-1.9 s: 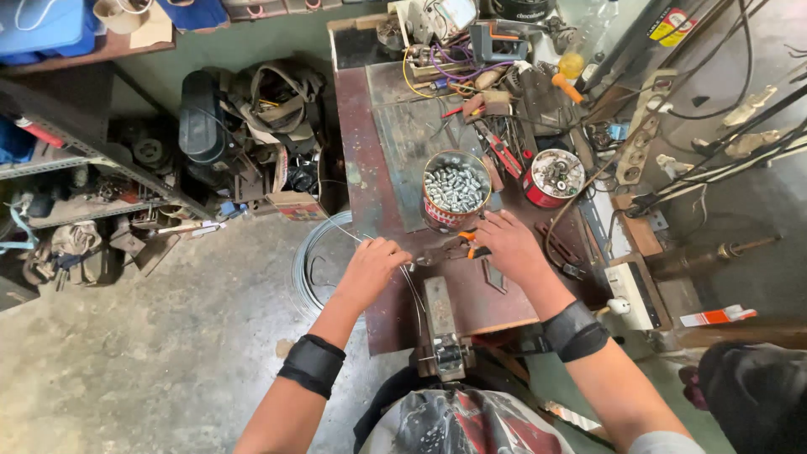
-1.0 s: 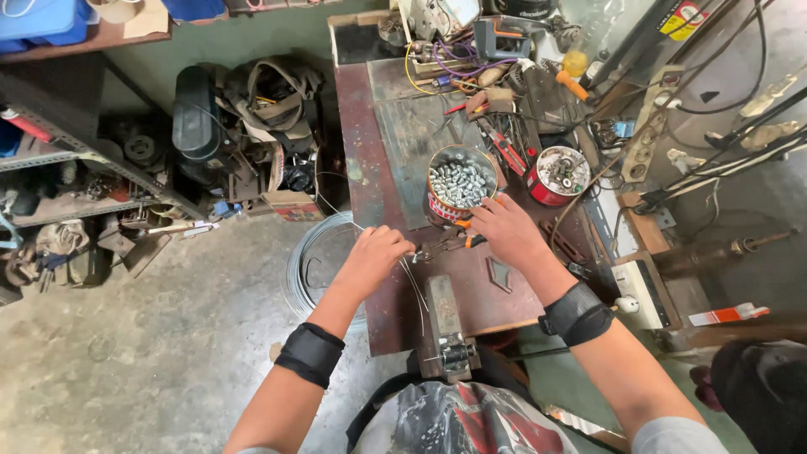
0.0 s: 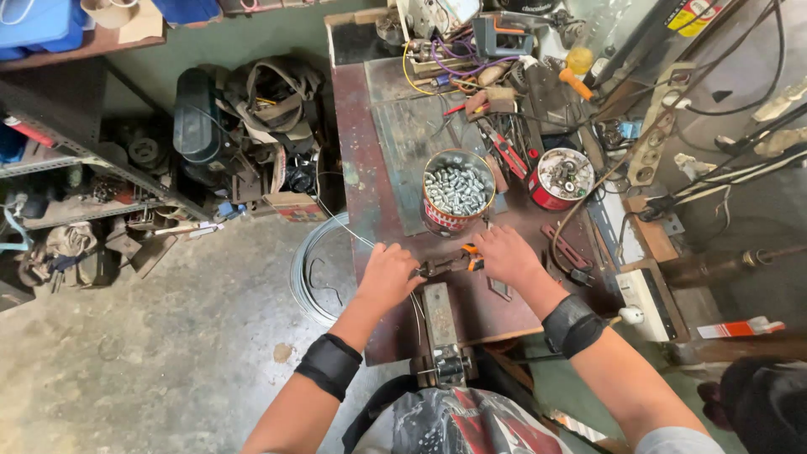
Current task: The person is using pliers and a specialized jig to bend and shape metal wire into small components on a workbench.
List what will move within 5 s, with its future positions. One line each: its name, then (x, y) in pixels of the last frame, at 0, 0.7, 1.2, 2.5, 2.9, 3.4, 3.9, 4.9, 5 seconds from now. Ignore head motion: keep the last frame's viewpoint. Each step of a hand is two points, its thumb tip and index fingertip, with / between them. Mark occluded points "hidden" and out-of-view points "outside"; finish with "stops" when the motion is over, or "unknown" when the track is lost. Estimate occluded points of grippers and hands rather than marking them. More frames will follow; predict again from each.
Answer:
orange and black cutting pliers: (456, 261) (459, 253) (461, 264) (480, 254) stops
small coiled wire spring: (417, 271) (407, 264) (421, 255) (449, 258) (454, 258) (461, 263) (462, 263) (485, 266) (492, 262)
length of thin silver wire: (349, 231) (349, 238) (359, 231) (372, 227) (367, 234) stops
left hand: (422, 282)/(414, 271) (410, 270)/(404, 262) (419, 259)/(425, 247) (441, 264)/(442, 253) (430, 287)/(420, 271) (431, 281)/(433, 270) (434, 288)/(444, 282) (483, 275)/(485, 259) (490, 270)/(493, 255)
right hand: (482, 256)/(483, 245) (487, 261)/(489, 241) (492, 278)/(484, 250) (449, 257)/(446, 258) (457, 259)/(458, 259) (464, 264)/(463, 264) (466, 265)/(464, 264) (495, 269)/(501, 268) (517, 275)/(528, 261)

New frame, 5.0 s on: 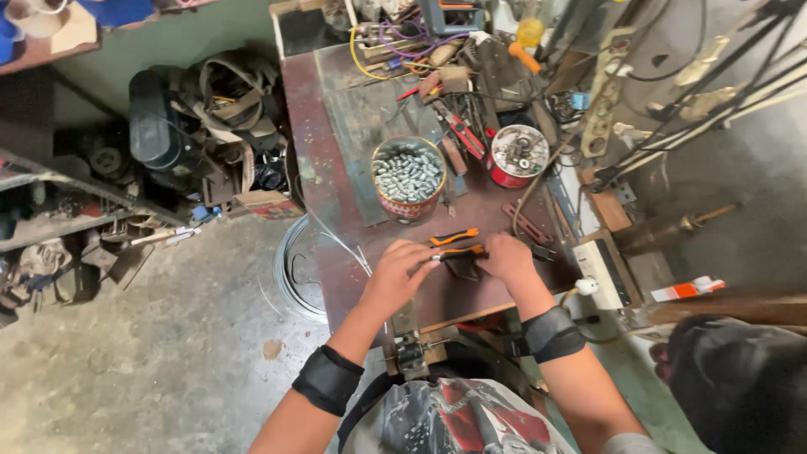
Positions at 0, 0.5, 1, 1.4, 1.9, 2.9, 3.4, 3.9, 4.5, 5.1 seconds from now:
red-handled pliers: hidden (512, 285) (491, 246) (431, 248) (403, 265) (404, 266) (404, 265) (405, 266) (400, 275) (408, 274)
small coiled wire spring: (436, 257) (438, 252) (416, 257) (387, 252) (370, 256) (372, 255) (372, 256) (375, 258) (374, 256) (384, 258)
left hand: (434, 265)/(437, 251) (438, 259)/(437, 244) (416, 265)/(415, 252) (387, 258)/(388, 246) (370, 262)/(369, 250) (371, 258)/(371, 251) (372, 258)/(373, 252) (374, 259)/(374, 253) (374, 258)/(374, 251) (383, 262)/(382, 255)
right hand: (479, 263)/(490, 249) (505, 282)/(516, 260) (488, 244)/(497, 251) (443, 259)/(427, 259) (415, 272)/(411, 274) (414, 277)/(406, 279) (414, 274)/(408, 268) (415, 274)/(421, 273) (413, 280)/(407, 281) (406, 286)/(395, 284)

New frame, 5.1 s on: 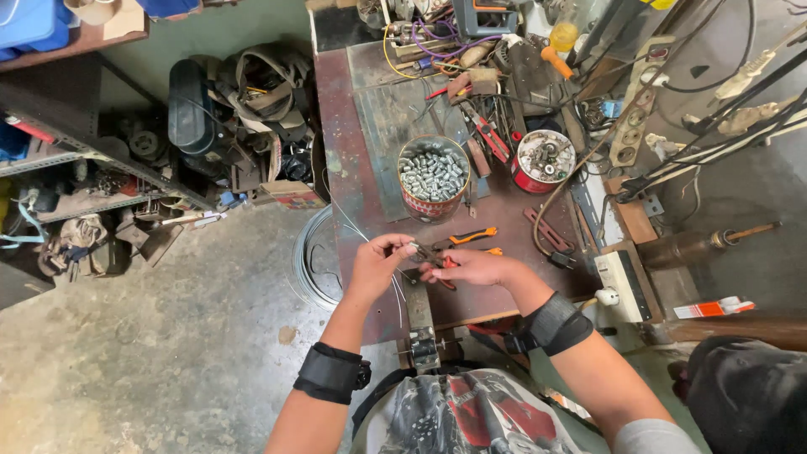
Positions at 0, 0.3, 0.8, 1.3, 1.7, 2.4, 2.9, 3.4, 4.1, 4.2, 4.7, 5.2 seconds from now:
red-handled pliers: (438, 262) (443, 261) (443, 257) (443, 256) (440, 256) (444, 252) stops
small coiled wire spring: (412, 246) (415, 249) (417, 247) (420, 250) (421, 249) (421, 246) (421, 247) (417, 239) (426, 254) stops
left hand: (411, 249)/(411, 243) (415, 252)/(412, 244) (416, 251)/(415, 242) (419, 254)/(418, 244) (421, 254)/(419, 242) (419, 253)/(417, 241) (420, 253)/(418, 240) (420, 247)/(419, 229) (423, 261)/(426, 247) stops
right hand: (433, 275)/(421, 272) (439, 274)/(431, 273) (438, 273)/(437, 267) (436, 278)/(453, 263) (434, 273)/(454, 262) (436, 260)/(451, 257) (439, 257)/(456, 255) (441, 257)/(449, 247) (452, 258)/(451, 240) (457, 257)/(452, 240) (460, 254)/(457, 238) (447, 257)/(458, 247)

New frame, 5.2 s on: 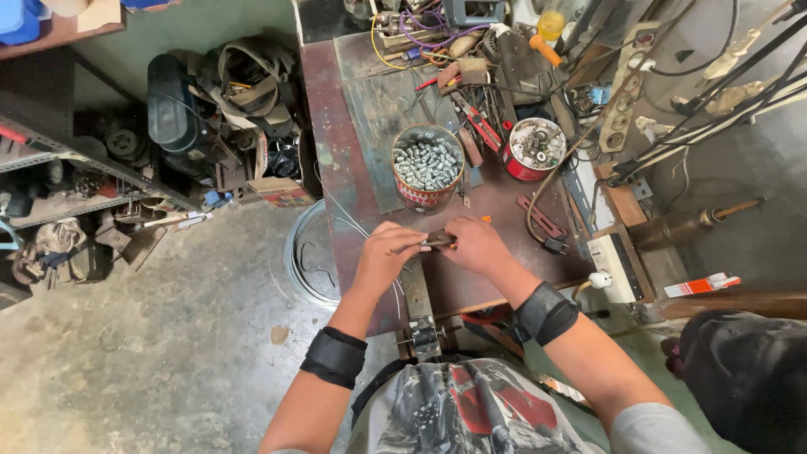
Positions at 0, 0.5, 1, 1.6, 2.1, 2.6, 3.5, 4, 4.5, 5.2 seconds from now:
red-handled pliers: (441, 241) (441, 242) (440, 243) (441, 247) (467, 261) (500, 260) (510, 270) stops
small coiled wire spring: (424, 243) (422, 242) (421, 243) (420, 248) (411, 229) (417, 236) (420, 238) (456, 216) (458, 214) (434, 223)
flat dark metal plate: hidden hidden hidden hidden (473, 255) (473, 255) (474, 261) (483, 222) (503, 201) (512, 211)
left hand: (420, 248)/(424, 235) (422, 251)/(425, 232) (425, 255)/(423, 229) (416, 253)/(422, 241) (414, 235)/(414, 220) (420, 242)/(416, 229) (424, 245)/(422, 233) (459, 222)/(455, 210) (460, 220)/(455, 208) (435, 231)/(425, 219)
right hand: (443, 248)/(453, 238) (445, 249)/(450, 242) (449, 248)/(452, 241) (453, 251)/(444, 231) (481, 269)/(480, 259) (491, 252)/(512, 251) (484, 263)/(493, 246) (493, 227)/(505, 228) (496, 205)/(504, 203) (441, 224)/(437, 227)

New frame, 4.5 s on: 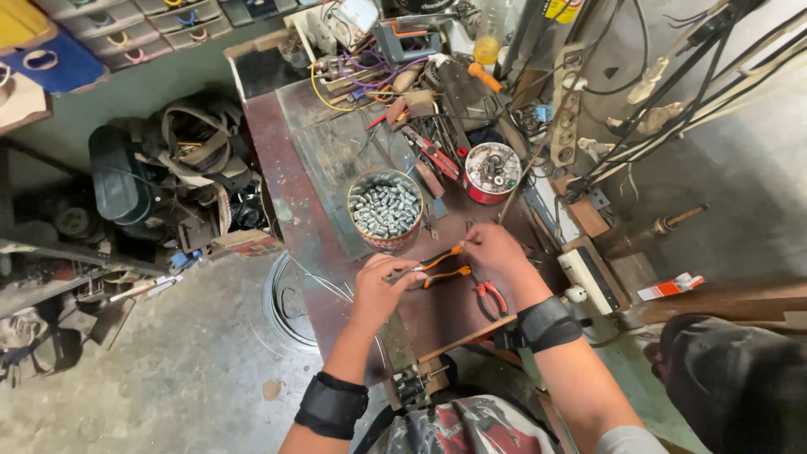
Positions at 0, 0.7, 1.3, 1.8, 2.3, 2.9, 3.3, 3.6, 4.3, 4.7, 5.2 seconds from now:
small coiled wire spring: (419, 270) (398, 279) (405, 220) hidden hidden hidden hidden hidden hidden hidden hidden
length of thin silver wire: (328, 282) (328, 282) (328, 282) (325, 290) (352, 315) (362, 412) (343, 433) (357, 426) (367, 393) (371, 389) (370, 387)
metal jig crank handle: (435, 382) (435, 382) (435, 382) (435, 382) (435, 382) (438, 377) (439, 376) (431, 362) (419, 352) (418, 355) (418, 360)
left hand: (422, 276)/(416, 264) (399, 289)/(389, 278) (392, 318)/(383, 311) (379, 333)/(376, 322) (367, 343)/(367, 338) (381, 395)/(379, 402) (388, 402)/(388, 411) (387, 396)/(402, 406) (396, 395)/(409, 403) (398, 391)/(412, 395) (398, 396)/(396, 381)
right hand: (462, 245)/(470, 240) (406, 279)/(404, 281) (407, 222)/(409, 220) (416, 240)/(418, 240) (424, 286)/(425, 287) (445, 380)/(439, 368) (443, 374)/(453, 376) (432, 352)/(438, 358) (423, 336)/(423, 332) (422, 332)/(422, 329) (420, 340)/(421, 334)

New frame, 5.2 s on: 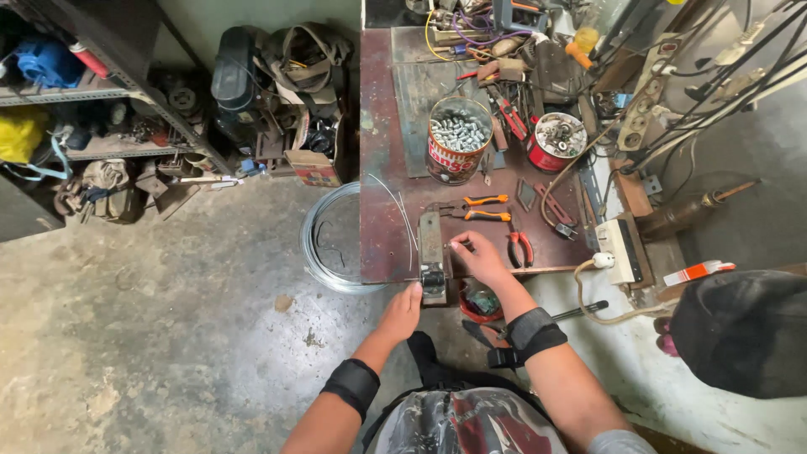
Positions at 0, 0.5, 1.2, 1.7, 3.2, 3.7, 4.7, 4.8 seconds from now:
metal jig crank handle: (448, 256) (450, 262) (461, 309) (454, 268) (455, 301) (454, 256) (455, 246) (453, 256)
left hand: (417, 290)/(416, 284) (418, 285)/(418, 295) (419, 285)/(414, 302) (419, 285)/(417, 299) stops
right hand: (453, 245)/(454, 242) (455, 250)/(456, 249) (464, 329)/(465, 320) (467, 265)/(463, 259) (468, 327)/(459, 316) (463, 247)/(460, 243) (462, 251)/(458, 243) (460, 257)/(456, 249)

